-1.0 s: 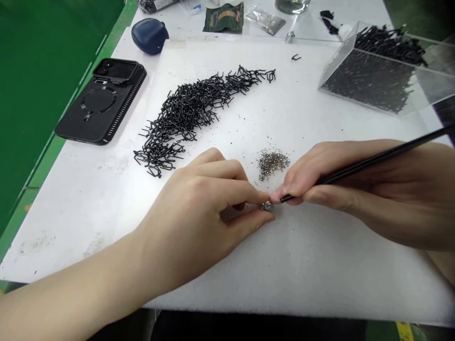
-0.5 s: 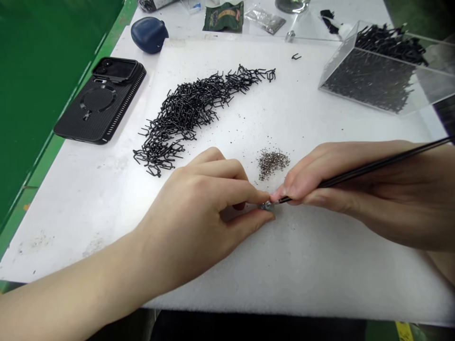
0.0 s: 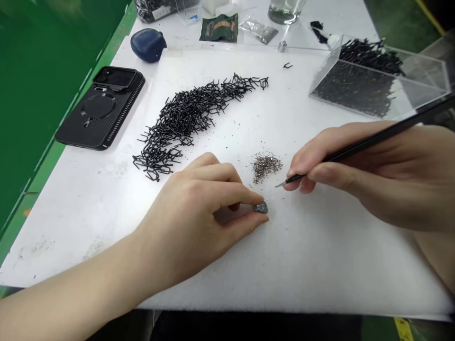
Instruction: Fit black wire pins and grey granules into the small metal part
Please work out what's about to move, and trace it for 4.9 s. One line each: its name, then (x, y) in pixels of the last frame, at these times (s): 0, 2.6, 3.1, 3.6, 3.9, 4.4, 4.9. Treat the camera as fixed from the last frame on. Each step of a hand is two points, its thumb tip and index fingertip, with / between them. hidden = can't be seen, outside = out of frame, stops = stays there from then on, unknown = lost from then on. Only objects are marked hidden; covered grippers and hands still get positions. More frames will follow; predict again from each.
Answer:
black tweezers: (370, 142) hidden (363, 139) (367, 135) (366, 139) (363, 150) (353, 161)

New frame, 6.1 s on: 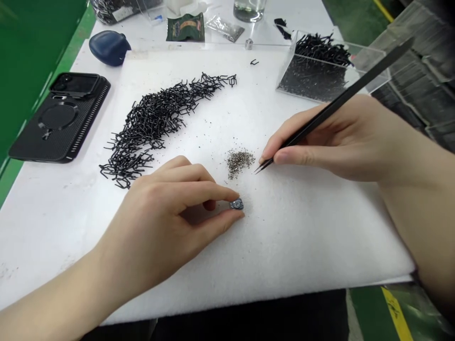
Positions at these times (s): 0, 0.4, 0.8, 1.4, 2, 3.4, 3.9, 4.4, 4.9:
black tweezers: (337, 104) (336, 115) (336, 117) (335, 117) (319, 151) (312, 149) (316, 146) (321, 142) (301, 172)
right hand: (272, 163)/(268, 160) (269, 165)/(263, 163) (270, 163)/(262, 165) (267, 165)/(263, 163) (258, 202)/(251, 198) (255, 198)/(250, 199) (257, 200)/(249, 199) (255, 197)/(247, 194) (305, 147)/(282, 156)

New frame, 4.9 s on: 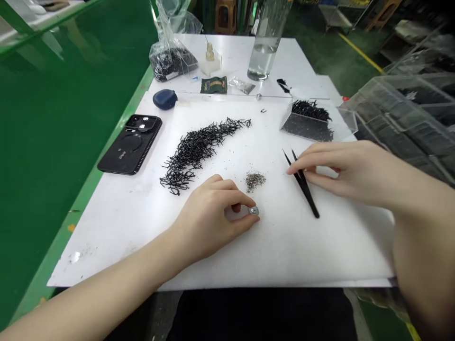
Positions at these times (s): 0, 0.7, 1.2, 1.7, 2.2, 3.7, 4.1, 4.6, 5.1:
small silver metal part: (254, 210) (256, 212) (256, 213) (246, 199) (243, 185) stops
black wire pin: hidden (210, 151) (228, 143) (266, 163) (266, 161) (257, 176) (261, 181) stops
left hand: (253, 214)/(255, 211) (261, 216)/(252, 210) (257, 219)/(256, 214) (249, 208)/(252, 198) (251, 195)/(255, 177) (250, 192)/(249, 175) stops
right hand: (304, 171)/(287, 177) (204, 152)/(208, 148) (228, 146)/(223, 148) (265, 165)/(263, 151) (260, 171)/(262, 155) (263, 185)/(260, 186) (264, 185)/(271, 163) (262, 187)/(276, 165) (262, 187)/(266, 167)

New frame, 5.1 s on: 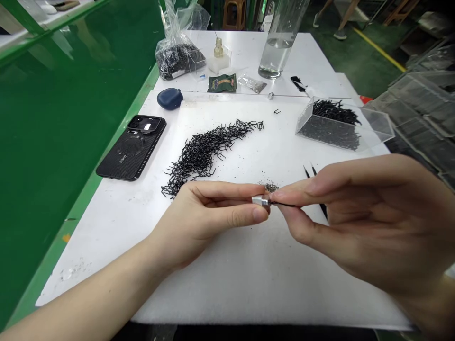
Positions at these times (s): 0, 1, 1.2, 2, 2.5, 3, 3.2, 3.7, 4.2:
small silver metal part: (262, 202) (261, 204) (262, 208) (260, 209) (261, 206) (254, 195) (260, 213) (267, 234) (267, 234)
black wire pin: (283, 204) (282, 207) (284, 212) (280, 211) (282, 208) (299, 188) (305, 174) (301, 182) (297, 182)
left hand: (272, 213)/(270, 190) (272, 221)/(265, 196) (274, 224)/(265, 201) (275, 233)/(261, 204) (273, 224)/(262, 200) (267, 208)/(261, 185) (275, 224)/(278, 213) (277, 236)/(279, 210) (272, 239)/(308, 191)
right hand: (281, 207)/(293, 187) (284, 210)/(298, 201) (282, 212)/(295, 210) (284, 216)/(290, 216) (282, 211)/(298, 205) (285, 194)/(317, 181) (292, 184)/(328, 161) (288, 187)/(322, 167) (287, 188)/(317, 170)

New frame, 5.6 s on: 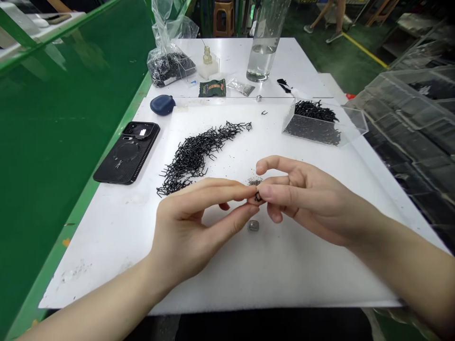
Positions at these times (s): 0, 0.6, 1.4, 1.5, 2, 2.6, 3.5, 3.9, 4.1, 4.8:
small silver metal part: (253, 225) (253, 225) (253, 225) (259, 225) (255, 190) (249, 184) (248, 184) (249, 185) (248, 190) (247, 200)
black wire pin: (258, 197) (260, 197) (276, 173) (280, 167) (270, 176) (270, 189) (259, 193) (260, 197) (262, 201) (264, 210)
left hand: (255, 211)/(270, 194) (256, 208)/(272, 195) (261, 236)/(263, 214) (256, 230)/(261, 223) (253, 197)/(253, 181) (254, 197)/(250, 181) (251, 203)/(246, 185) (253, 205)/(245, 186) (251, 211)/(245, 192) (259, 222)/(245, 202)
right hand: (257, 200)/(261, 177) (256, 192)/(256, 174) (273, 173)/(286, 154) (274, 173)/(290, 157) (273, 181)/(280, 178) (266, 195)/(285, 171) (265, 200)/(275, 184) (263, 199)/(267, 192) (268, 202)/(277, 198) (269, 211)/(277, 214)

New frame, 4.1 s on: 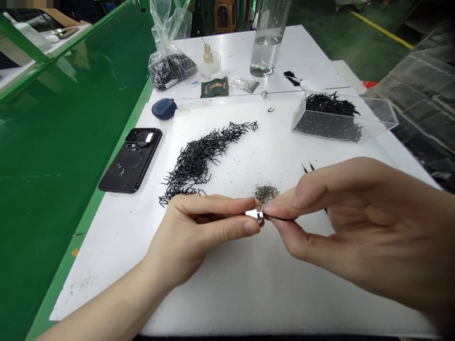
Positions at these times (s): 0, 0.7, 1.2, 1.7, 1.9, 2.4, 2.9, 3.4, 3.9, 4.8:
small silver metal part: (255, 216) (255, 228) (251, 232) (249, 226) (249, 227) (251, 226) (249, 226) (251, 225) (244, 214) (257, 241)
black wire pin: (273, 217) (275, 227) (277, 227) (275, 224) (275, 225) (275, 220) (273, 224) (274, 222) (283, 202) (292, 195)
left hand: (260, 227)/(252, 206) (269, 242)/(252, 218) (269, 244)/(257, 219) (270, 238)/(256, 212) (269, 242)/(255, 215) (268, 236)/(254, 213) (267, 241)/(250, 216) (265, 239)/(248, 217) (259, 225)/(249, 197) (268, 248)/(274, 258)
right hand: (279, 216)/(291, 217) (281, 227)/(292, 235) (281, 227)/(293, 229) (281, 227)/(295, 230) (280, 228)/(291, 230) (276, 223)/(286, 221) (277, 226)/(292, 234) (276, 226)/(290, 225) (277, 209)/(308, 194) (286, 201)/(326, 183)

